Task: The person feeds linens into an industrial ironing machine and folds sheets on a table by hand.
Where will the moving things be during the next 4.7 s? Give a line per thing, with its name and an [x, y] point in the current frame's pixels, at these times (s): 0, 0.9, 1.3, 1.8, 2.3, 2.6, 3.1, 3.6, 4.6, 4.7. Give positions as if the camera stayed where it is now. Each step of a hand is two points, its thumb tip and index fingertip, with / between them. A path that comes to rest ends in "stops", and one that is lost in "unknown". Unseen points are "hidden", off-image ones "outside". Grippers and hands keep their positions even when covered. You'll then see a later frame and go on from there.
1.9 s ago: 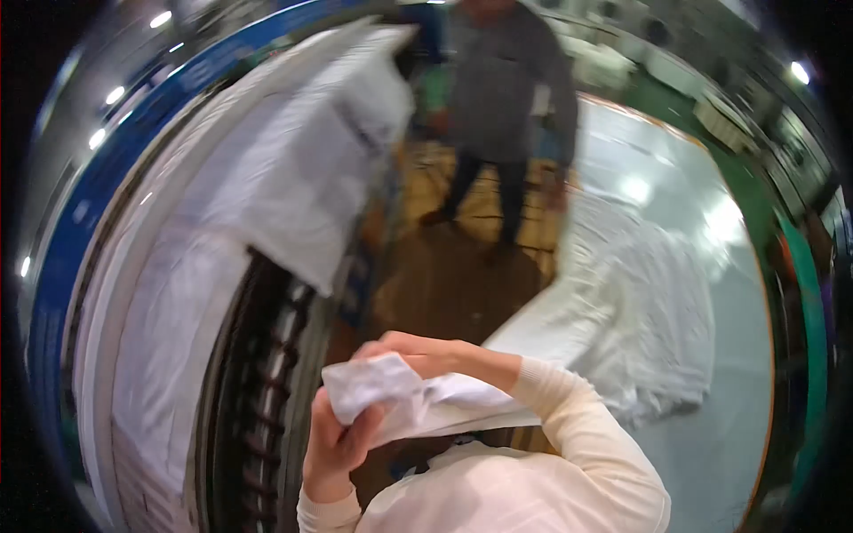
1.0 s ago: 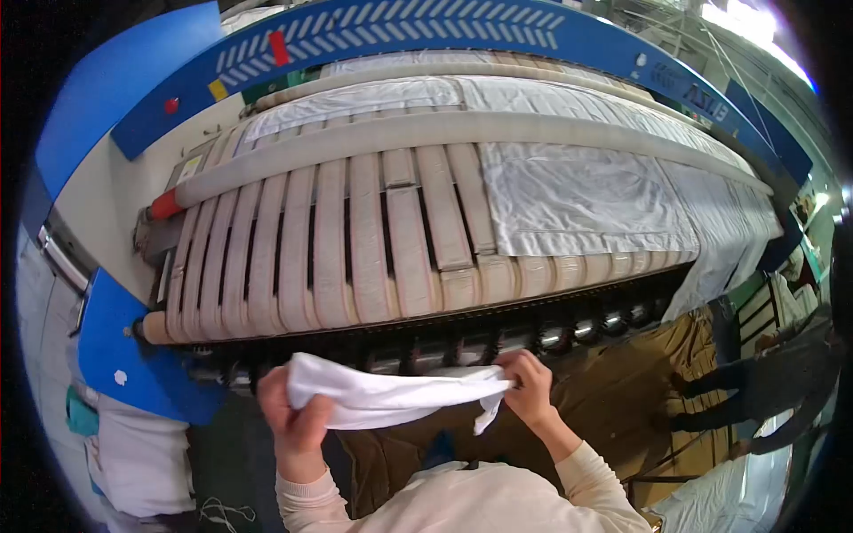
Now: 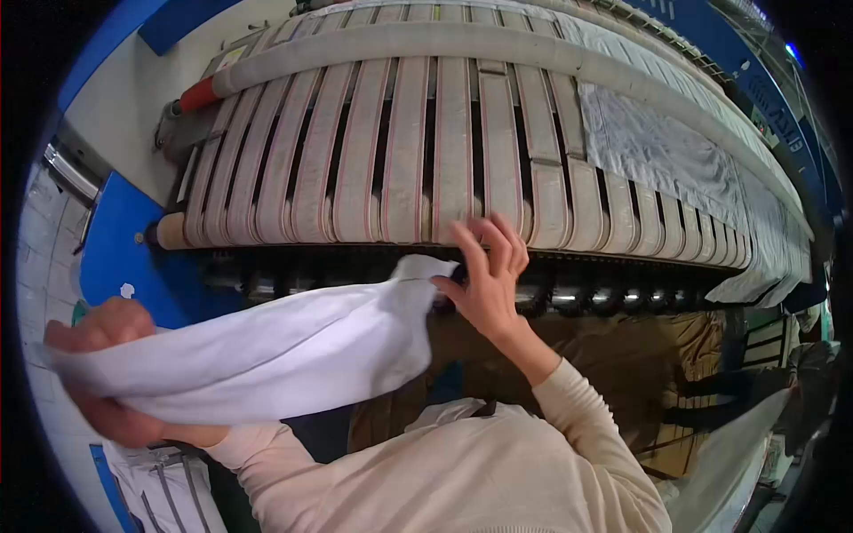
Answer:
white pillowcase: [280, 353] [368, 336] [418, 218] [427, 191] [430, 208] [425, 221] [422, 234] [436, 226] [486, 321] [486, 321]
left hand: [109, 377]/[80, 317] [150, 299]/[145, 286] [195, 142]/[194, 144] [249, 99]/[244, 100] [313, 298]/[291, 289] [272, 312]/[272, 303] [237, 296]/[248, 301] [257, 291]/[257, 285] [505, 391]/[501, 390] [515, 395]/[511, 395]
right hand: [438, 282]/[458, 227] [578, 329]/[574, 329] [690, 172]/[690, 163] [603, 100]/[613, 89] [598, 300]/[595, 294] [591, 302]/[583, 319] [598, 303]/[591, 322] [583, 306]/[582, 318] [639, 497]/[639, 496] [634, 503]/[634, 503]

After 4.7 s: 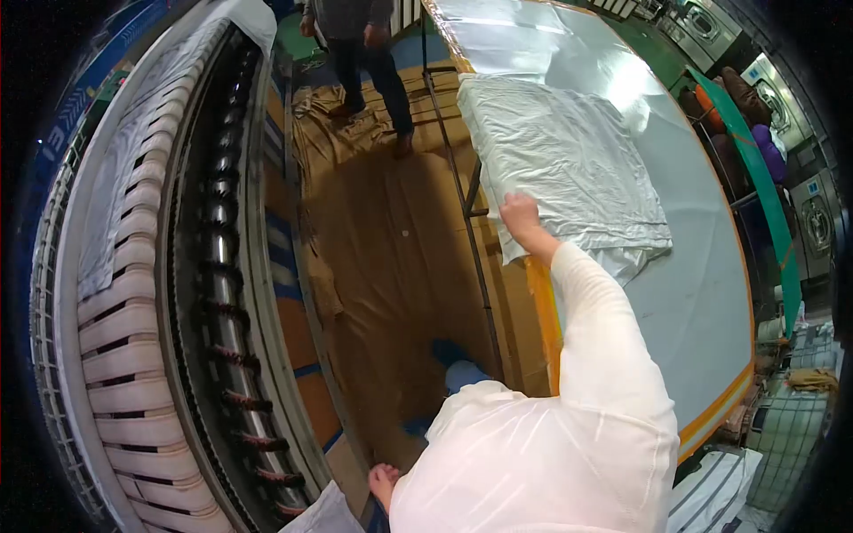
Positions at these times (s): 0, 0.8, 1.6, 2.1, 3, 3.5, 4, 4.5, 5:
white pillowcase: [562, 163] [559, 138] [284, 338] [180, 446] [175, 410] [135, 415] [147, 420] [141, 432] [176, 393]
left hand: [380, 466]/[383, 466] [513, 160]/[525, 168] [161, 410]/[162, 375] [116, 517]/[95, 486] [133, 511]/[157, 532] [134, 532]/outside outside outside [298, 486]/[304, 487]
right hand: [507, 212]/[508, 211] [540, 145]/[539, 146] [225, 292]/[276, 293] [233, 406]/[205, 380] [165, 270]/[146, 245] [62, 308]/[59, 303] [79, 304]/[65, 299] [167, 262]/[179, 268] [297, 288]/[298, 281]

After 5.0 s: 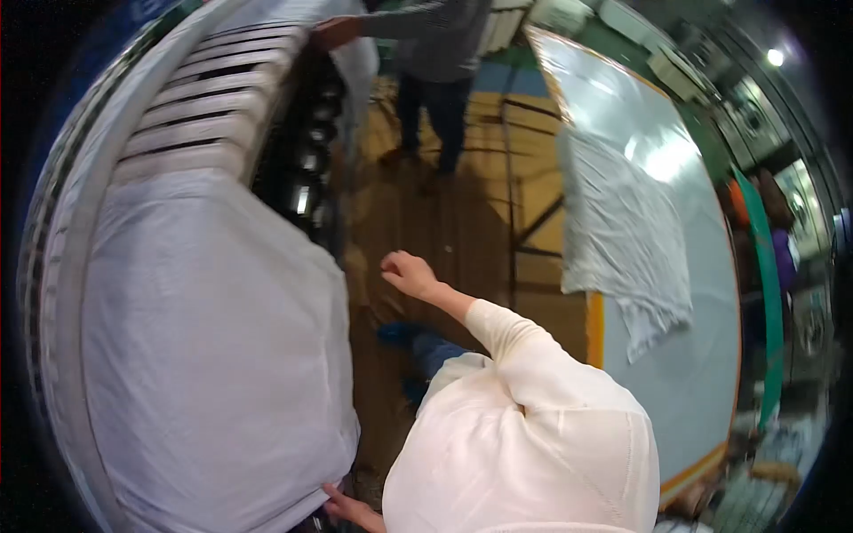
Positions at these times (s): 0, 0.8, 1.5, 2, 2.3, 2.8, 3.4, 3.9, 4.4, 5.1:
white pillowcase: [220, 353] [256, 232] stops
white pillowcase: [624, 227] [649, 208] [668, 140] [439, 279] [279, 214] [218, 220] [298, 103] [253, 60] [232, 131] [258, 147]
left hand: [321, 482]/[322, 483] [430, 365]/[433, 369] [590, 83]/[579, 74] unknown
right hand: [386, 274]/[388, 267] [584, 255]/[590, 252] [689, 147]/[691, 141] [431, 161]/[413, 240] [366, 94]/[373, 114] [335, 162]/[323, 168] [356, 59]/[352, 45] outside [224, 27]/[231, 21] [329, 47]/[332, 35]

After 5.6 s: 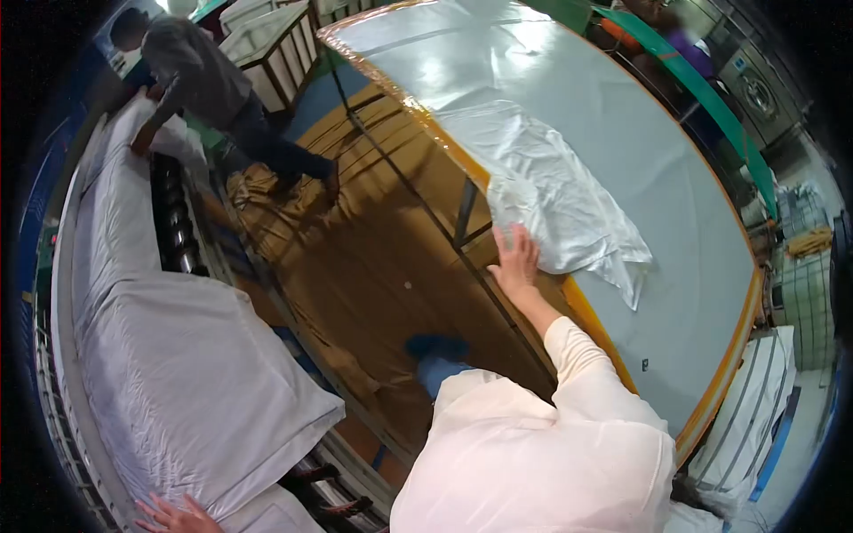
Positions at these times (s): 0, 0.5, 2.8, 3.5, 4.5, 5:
white pillowcase: [200, 393] outside stops
white pillowcase: [553, 193] [563, 190] outside outside [529, 506] outside
left hand: [184, 490]/[157, 497] [434, 355]/[426, 337] outside outside outside outside
right hand: [493, 265]/[500, 229] [572, 217]/[573, 222] unknown

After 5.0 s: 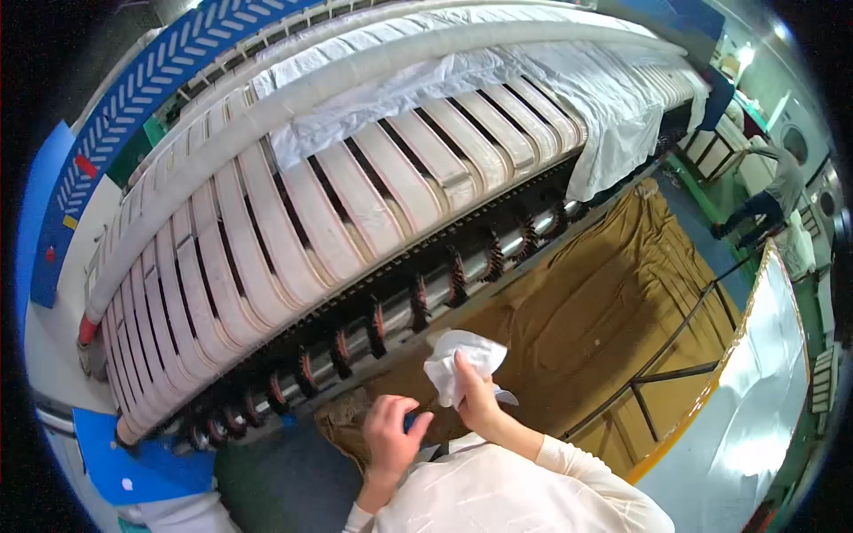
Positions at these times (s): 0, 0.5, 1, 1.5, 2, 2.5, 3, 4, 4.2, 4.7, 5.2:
white pillowcase: [464, 366] [354, 386] [242, 406] [208, 318] [185, 332] [219, 328] [237, 318] [257, 313] [260, 313] [299, 273] [384, 339]
left hand: [427, 414]/[415, 403] [269, 419]/[265, 413] [133, 448]/[139, 445] [107, 305]/[103, 310] [106, 345]/[101, 340] [164, 430]/[172, 428] [200, 437]/[204, 436] [241, 442]/[245, 447] [267, 452]/[268, 458] [426, 382]/[423, 381] [512, 402]/[513, 395]
right hand: [456, 358]/[447, 362] [390, 368]/[393, 362] [338, 286]/[353, 293] [263, 140]/[271, 124] [277, 177]/[283, 165] [351, 286]/[352, 298] [343, 315]/[359, 327] [384, 346]/[400, 337] [407, 359]/[420, 356] [494, 393]/[499, 394] [552, 532]/outside

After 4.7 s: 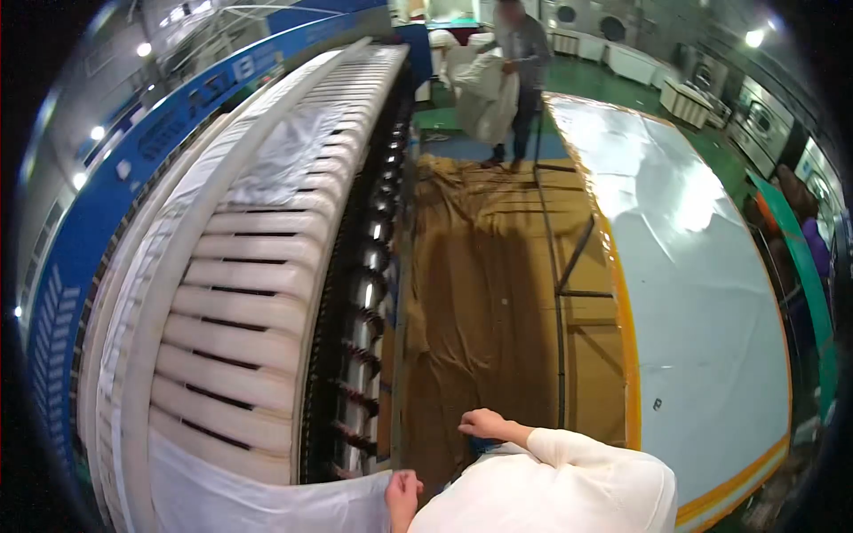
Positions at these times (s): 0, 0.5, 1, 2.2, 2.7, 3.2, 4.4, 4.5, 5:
white pillowcase: [260, 500] [350, 487] [350, 487] hidden hidden hidden hidden hidden hidden
stack of white linens: [482, 91] [482, 91] [482, 91] [482, 91] [482, 91] [482, 91] [703, 261] [706, 262] [721, 250]
left hand: [412, 477]/[411, 479] [474, 429]/[470, 424] [471, 460]/[467, 452] [551, 426]/[547, 417] [567, 379]/[565, 370] [591, 367]/[589, 361] [659, 279]/[648, 281] [660, 271]/[653, 278] [699, 278]/[696, 286]
right hand: [465, 430]/[469, 426] [626, 443]/[659, 419] [638, 439]/[673, 427] [634, 470]/[676, 463] unknown

